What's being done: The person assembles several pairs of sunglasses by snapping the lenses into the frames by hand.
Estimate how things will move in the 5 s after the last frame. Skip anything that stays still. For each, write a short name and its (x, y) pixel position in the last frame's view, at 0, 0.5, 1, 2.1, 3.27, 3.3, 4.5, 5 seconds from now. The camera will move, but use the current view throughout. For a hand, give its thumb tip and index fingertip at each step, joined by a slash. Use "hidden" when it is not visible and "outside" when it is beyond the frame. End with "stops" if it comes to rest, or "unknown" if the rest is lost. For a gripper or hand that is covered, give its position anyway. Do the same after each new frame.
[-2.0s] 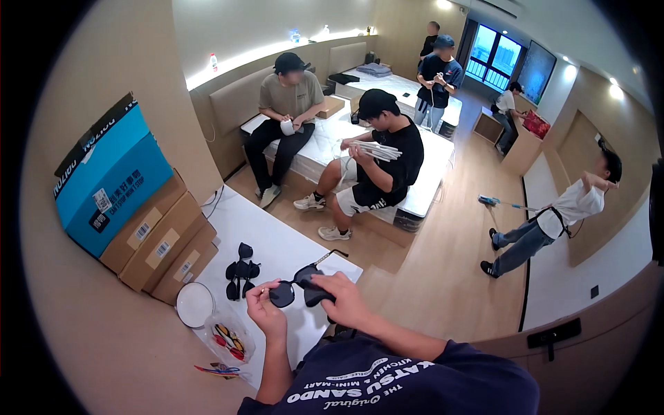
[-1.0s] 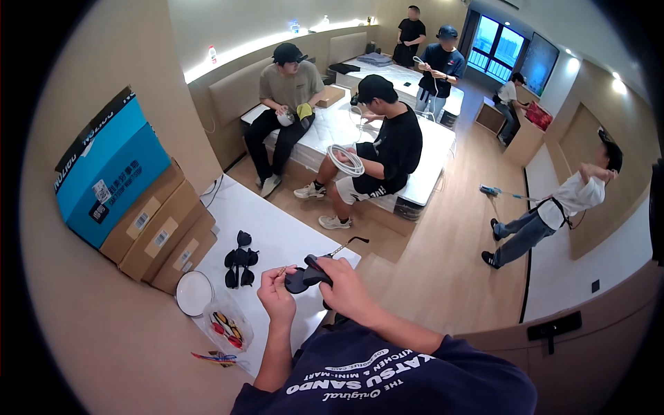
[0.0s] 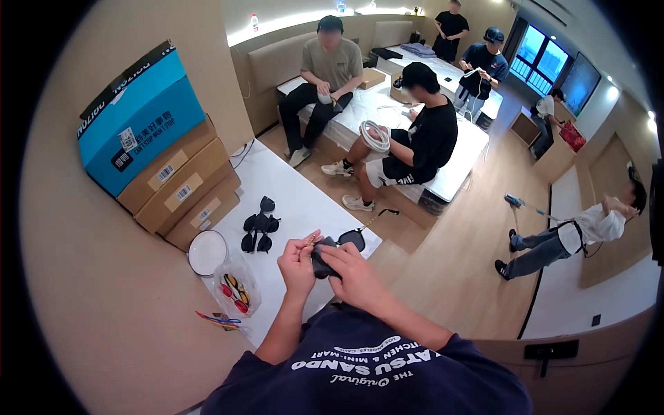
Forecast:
black sunglasses with gold arms: (337, 247) (334, 242) (339, 242) (352, 239) (361, 256) (360, 258) (336, 241) (340, 236)
dark gray and red cleaning cloth: (325, 259) (325, 257) (328, 255) (363, 257) (372, 247) (370, 248) (343, 229) (340, 240)
left hand: (309, 243)/(310, 245) (307, 239)/(309, 241) (308, 236)/(310, 239) (333, 243)/(336, 245) (337, 250)/(341, 259) (338, 251)/(340, 261) (313, 246)/(317, 259) (312, 247)/(318, 260)
right hand: (337, 273)/(326, 253) (338, 269)/(326, 251) (341, 264)/(330, 247) (352, 234)/(349, 231) (374, 260)/(373, 247) (373, 259)/(373, 246) (357, 240)/(343, 220) (361, 252)/(343, 227)

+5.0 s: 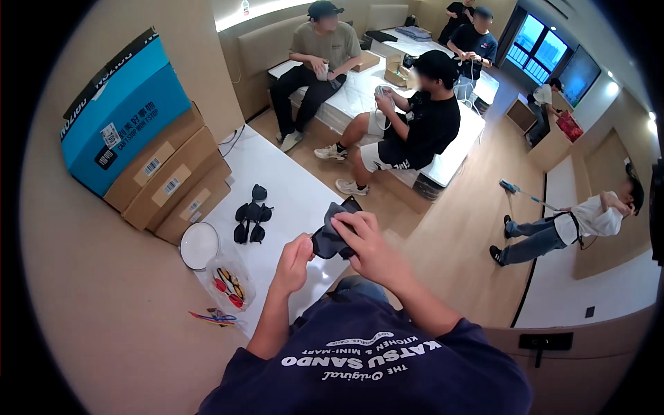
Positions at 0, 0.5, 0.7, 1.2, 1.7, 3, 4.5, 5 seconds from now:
black sunglasses with gold arms: (336, 227) (334, 221) (337, 221) (326, 217) (329, 222) (331, 213) (331, 212) (343, 230)
dark gray and red cleaning cloth: (336, 231) (356, 209) (360, 199) (346, 215) (333, 227) (347, 224) (331, 252) (331, 252)
left hand: (307, 239)/(313, 253) (310, 237)/(321, 242) (310, 240)/(322, 242) (302, 237)/(314, 242) (311, 239)/(322, 246) (317, 237)/(322, 243) (302, 235)/(309, 239) (314, 239)/(317, 237)
right hand: (358, 244)/(339, 218) (368, 227)/(345, 201) (368, 222)/(350, 195) (360, 223)/(341, 200) (354, 234)/(332, 210) (359, 245)/(338, 216) (360, 214)/(365, 189) (376, 199)/(364, 200)

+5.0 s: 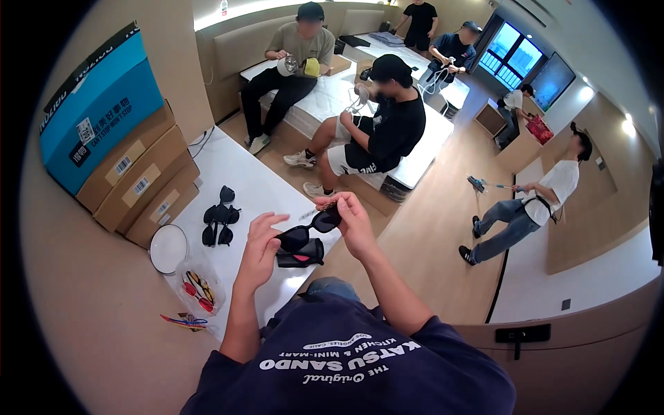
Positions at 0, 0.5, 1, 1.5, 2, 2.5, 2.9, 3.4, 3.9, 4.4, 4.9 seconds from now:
black sunglasses with gold arms: (310, 228) (305, 228) (301, 233) (269, 244) (199, 287) stops
black round sunglasses: (228, 225) (228, 225) (228, 225) (228, 225) (228, 225) (228, 224) (244, 237) (265, 243) (313, 236) (344, 248) (307, 246)
left hand: (281, 238)/(285, 236) (269, 227)/(283, 222) (273, 218)/(288, 219) (255, 250)/(263, 251) (265, 255)/(267, 264) (270, 262)/(269, 267) (264, 261)/(266, 263) (256, 250)/(255, 247) (297, 230)/(298, 228) (341, 244)/(344, 238) (295, 227)/(299, 236)
right hand: (342, 197)/(331, 198) (339, 202)/(330, 205) (338, 214)/(328, 216) (288, 236)/(281, 241) (218, 289)/(217, 287) (232, 237)/(222, 230) (253, 240)/(244, 237) (274, 242)/(270, 239) (328, 234)/(323, 233) (343, 255)/(343, 254) (320, 250)/(320, 249)

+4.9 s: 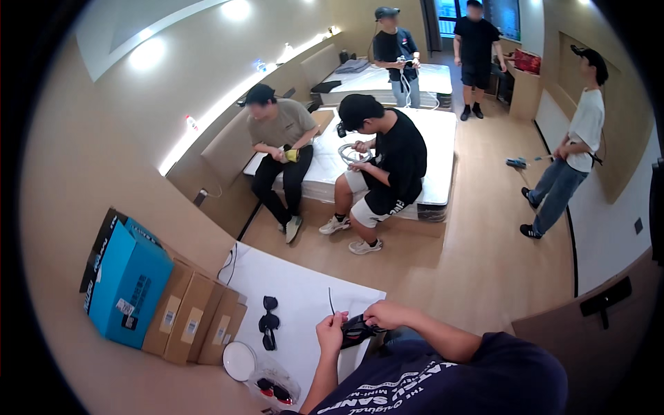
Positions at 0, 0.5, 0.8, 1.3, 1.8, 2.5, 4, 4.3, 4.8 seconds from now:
dark gray and red cleaning cloth: (356, 332) (356, 332) (356, 332) (353, 329) (348, 331) (345, 327) (334, 329) (330, 336) (325, 337)
black round sunglasses: (355, 325) (346, 334) (332, 332) (269, 331) (294, 332) (290, 330) (327, 337) (319, 340) (314, 341)
left hand: (338, 312)/(346, 318) (314, 327)/(323, 332) (303, 334)/(308, 337) (250, 348)/(259, 346) (273, 347)/(284, 345) (276, 347)/(280, 340) (302, 345)/(307, 341) (296, 346)/(303, 342) (292, 347)/(297, 343)
right hand: (368, 324)/(369, 321) (360, 301)/(363, 308) (348, 287)/(347, 289) (355, 344)/(346, 325) (353, 333)/(349, 327) (339, 315)/(337, 322) (347, 340)/(331, 325) (346, 345)/(330, 331) (341, 345)/(325, 332)

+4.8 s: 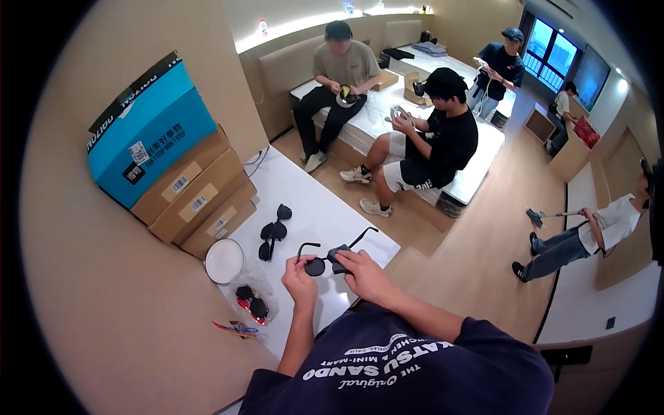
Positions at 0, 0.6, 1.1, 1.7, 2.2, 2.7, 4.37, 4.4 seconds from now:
dark gray and red cleaning cloth: (340, 259) (336, 259) (331, 263) (333, 244) (336, 248) (335, 256) (340, 263) (341, 262)
black round sunglasses: (326, 260) (320, 263) (313, 264) (316, 253) (314, 253) (307, 254) (315, 260) (316, 260)
left hand: (299, 259)/(306, 258) (292, 260)/(301, 260) (286, 264)/(294, 260) (288, 264)/(292, 255) (276, 262)/(283, 256) (272, 261)/(281, 257) (285, 260)/(294, 258) (283, 261)/(292, 258)
right hand: (349, 276)/(340, 256) (340, 274)/(331, 258) (339, 278)/(328, 260) (344, 265)/(332, 239) (344, 272)/(330, 246) (342, 276)/(330, 251) (347, 279)/(340, 257) (346, 281)/(338, 259)

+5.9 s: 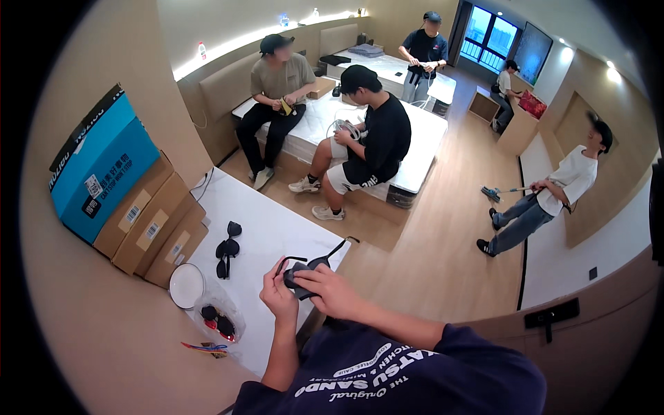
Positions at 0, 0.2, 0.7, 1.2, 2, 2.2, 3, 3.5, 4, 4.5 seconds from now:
dark gray and red cleaning cloth: (301, 281) (300, 276) (298, 270) (299, 272) (295, 281) (301, 271) (343, 228) (345, 244) (343, 263) (357, 244)
black round sunglasses: (306, 271) (308, 263) (307, 261) (310, 261) (310, 272) (312, 261) (293, 237) (301, 248) (314, 244) (305, 247)
left hand: (275, 273)/(280, 264) (281, 270)/(285, 264) (281, 263)/(286, 257) (280, 267)/(287, 264) (275, 271)/(283, 268) (281, 269)/(288, 265) (263, 253)/(276, 248) (271, 257)/(276, 251) (301, 268)/(305, 275) (294, 265)/(299, 276)
right hand: (314, 296)/(297, 280) (309, 292)/(294, 275) (308, 281)/(294, 267) (309, 286)/(294, 273) (307, 296)/(292, 281) (310, 284)/(300, 272) (339, 236)/(341, 210) (331, 239)/(336, 234) (332, 245)/(332, 248) (347, 246)/(356, 231)

